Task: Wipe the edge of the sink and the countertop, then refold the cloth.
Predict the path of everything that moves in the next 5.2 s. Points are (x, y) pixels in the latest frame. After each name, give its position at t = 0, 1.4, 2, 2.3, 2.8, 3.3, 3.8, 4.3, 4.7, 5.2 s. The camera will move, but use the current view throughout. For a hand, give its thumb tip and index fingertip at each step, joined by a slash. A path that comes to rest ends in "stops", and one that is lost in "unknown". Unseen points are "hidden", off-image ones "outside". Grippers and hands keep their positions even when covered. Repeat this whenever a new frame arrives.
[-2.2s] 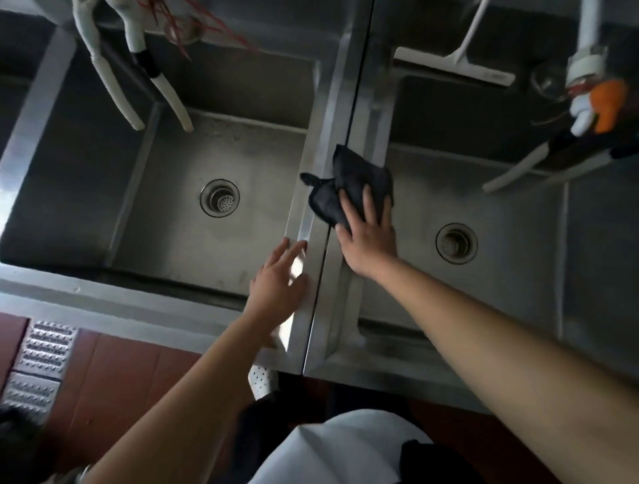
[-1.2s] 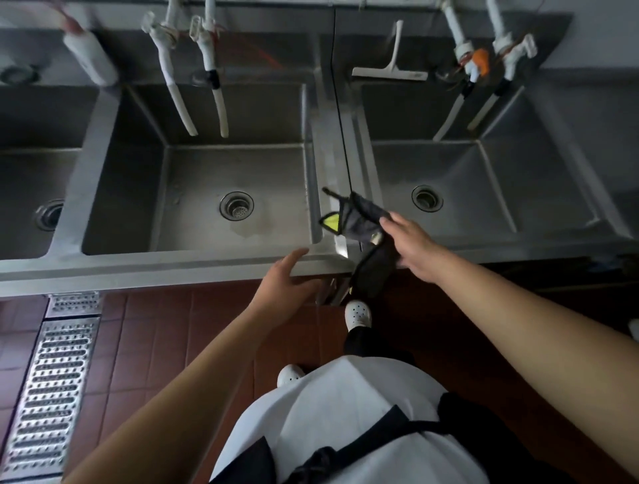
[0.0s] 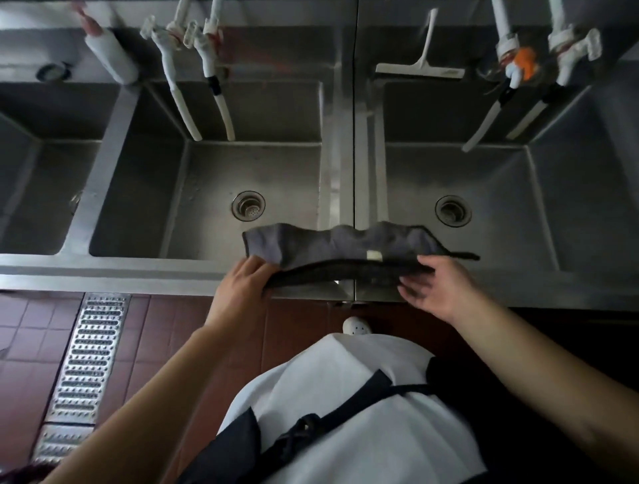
dark gray cleaning cloth: (349, 253) (342, 277) (339, 251) (347, 234) (340, 284) (338, 221) (342, 186) (353, 215) (371, 229) (367, 210)
left hand: (265, 289)/(277, 268) (258, 267)/(255, 259) (229, 231)/(228, 226) (200, 190)/(204, 182) (262, 283)/(266, 265) (265, 207)/(274, 191) (282, 174)/(295, 153) (326, 230)/(350, 178) (308, 214)/(316, 185) (323, 185)/(334, 175)
right hand: (413, 261)/(408, 260) (420, 257)/(420, 248) (456, 252)/(444, 239) (516, 208)/(515, 192) (418, 257)/(410, 259) (412, 187)/(399, 186) (385, 139)/(372, 138) (348, 182)/(341, 181) (414, 185)/(391, 178) (400, 205)/(410, 210)

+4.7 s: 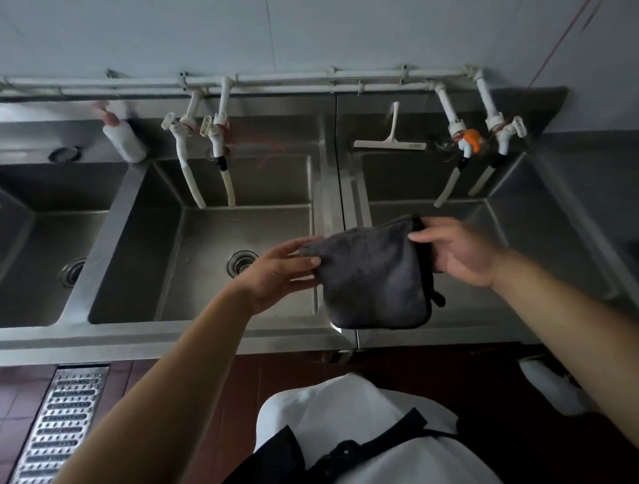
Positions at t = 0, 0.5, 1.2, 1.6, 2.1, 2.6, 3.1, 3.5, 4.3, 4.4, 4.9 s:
dark gray cleaning cloth: (372, 276) (366, 260) (359, 319) (354, 317) (356, 323) (356, 323) (355, 324) (351, 327) (285, 337) (278, 345) (241, 332)
left hand: (317, 267)/(320, 242) (327, 241)/(336, 233) (306, 369)/(326, 352) (346, 321)/(332, 289) (314, 314)/(291, 290) (319, 325)/(315, 319) (330, 324)/(319, 317) (320, 319)/(325, 301) (275, 344)/(282, 307) (259, 358)/(274, 317) (213, 335)/(207, 270)
right hand: (405, 237)/(385, 233) (394, 254)/(402, 258) (406, 358)/(397, 343) (363, 315)/(367, 285) (374, 307)/(393, 275) (377, 309)/(385, 299) (381, 321)/(381, 309) (380, 330)/(378, 313) (274, 336)/(285, 304) (265, 349)/(281, 305) (242, 328)/(218, 298)

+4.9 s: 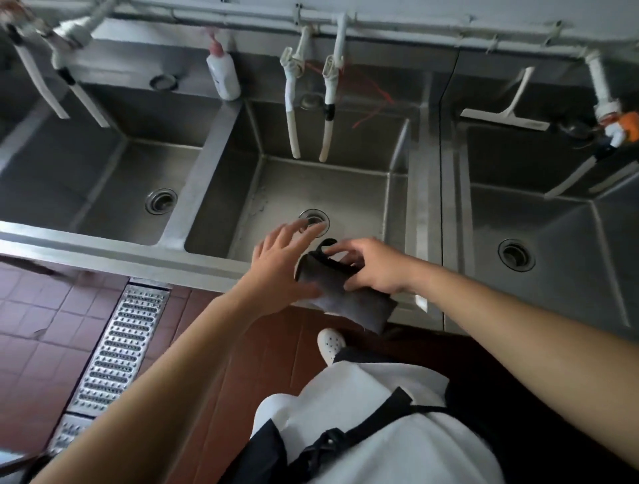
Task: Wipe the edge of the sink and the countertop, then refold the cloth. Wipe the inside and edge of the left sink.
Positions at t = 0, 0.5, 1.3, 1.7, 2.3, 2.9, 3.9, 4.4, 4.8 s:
dark gray cleaning cloth: (344, 290) (305, 231) (271, 222) (346, 224) (373, 182) (293, 175) (272, 186) (275, 175) (268, 191)
left hand: (319, 288)/(324, 223) (286, 230)/(292, 219) (261, 186)/(270, 166) (276, 218)/(277, 203) (282, 239)/(277, 216) (278, 221)/(278, 202) (230, 161)/(224, 137) (227, 157)/(225, 138) (224, 155)/(225, 138)
right hand: (347, 287)/(324, 253) (334, 231)/(317, 223) (269, 214)/(271, 212) (346, 219)/(347, 216) (356, 190)/(375, 183) (286, 185)/(289, 171) (254, 198)/(262, 183) (260, 183)/(268, 172) (250, 206)/(260, 191)

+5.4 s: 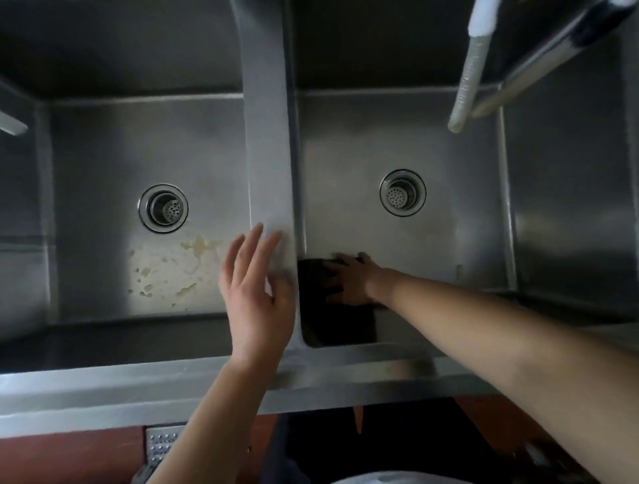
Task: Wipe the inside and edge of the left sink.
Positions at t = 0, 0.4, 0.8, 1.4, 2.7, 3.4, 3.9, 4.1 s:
dark gray cleaning cloth: (332, 284) (345, 289) (343, 285) (356, 273) (473, 266) (500, 225) (496, 181) (491, 252)
left hand: (267, 278)/(276, 236) (359, 286)/(361, 280) (334, 289)/(361, 275) (360, 275)/(343, 247) (473, 284)/(463, 241) (504, 240)/(496, 200) (497, 204)/(498, 157) (482, 270)/(499, 230)
right hand: (325, 296)/(322, 282) (466, 294)/(470, 278) (469, 298)/(483, 273) (467, 303)/(484, 278) (587, 297)/(627, 274) (585, 300)/(623, 274) (581, 304)/(613, 273) (582, 306)/(611, 275)

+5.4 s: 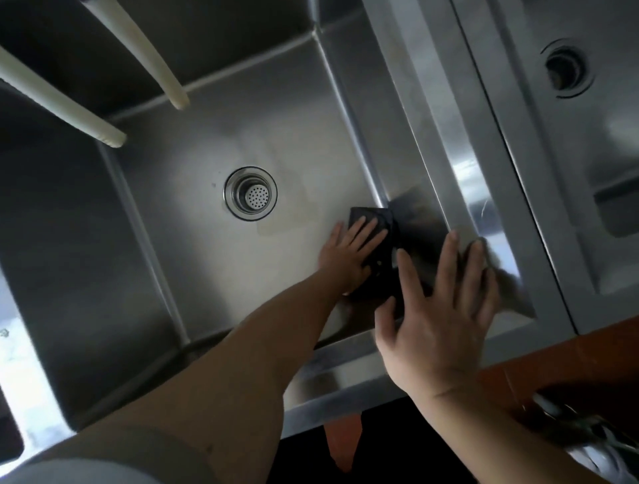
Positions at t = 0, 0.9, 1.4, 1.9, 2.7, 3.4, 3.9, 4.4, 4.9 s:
dark gray cleaning cloth: (369, 247) (304, 261) (266, 223) (229, 270) (217, 159) (291, 189) (277, 133) (199, 246) (227, 285)
left hand: (372, 261)/(380, 228) (292, 286)/(315, 261) (242, 240)/(273, 223) (228, 303)/(235, 297) (240, 164)/(202, 134) (305, 217)/(300, 173) (303, 147)/(280, 107) (228, 253)/(189, 224) (217, 281)/(230, 257)
right hand: (401, 299)/(412, 252) (396, 300)/(414, 250) (357, 300)/(346, 258) (291, 251)/(303, 225) (302, 261)/(321, 200) (315, 249)/(321, 198) (313, 250)/(322, 216) (268, 299)/(280, 267) (303, 378)/(324, 336)

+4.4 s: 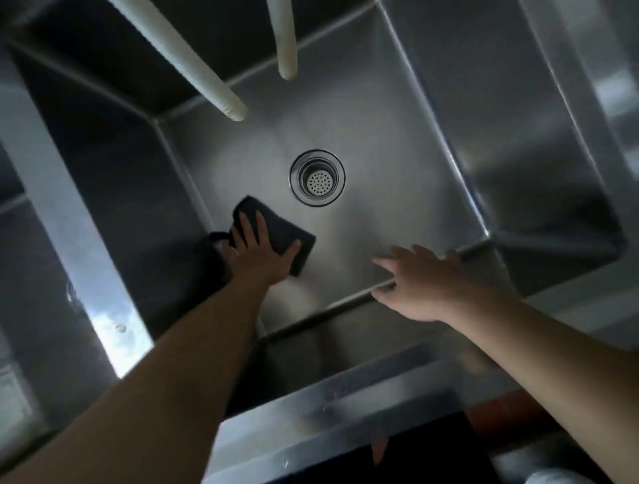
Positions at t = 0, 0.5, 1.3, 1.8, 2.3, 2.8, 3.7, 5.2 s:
dark gray cleaning cloth: (270, 237) (302, 274) (556, 316) outside (503, 353) (192, 456) (350, 348) (177, 383)
left hand: (300, 241)/(256, 214) (294, 270)/(302, 245) (563, 360)/(599, 287) (317, 374)/(289, 338) outside outside (170, 437)/(117, 413) (157, 427)/(118, 407)
right hand: (368, 282)/(369, 249) (438, 359)/(450, 315) (555, 273)/(528, 242) (608, 266)/(577, 196) (475, 432)/(439, 356) outside/(142, 469) (325, 370)/(361, 337) (172, 387)/(169, 387)

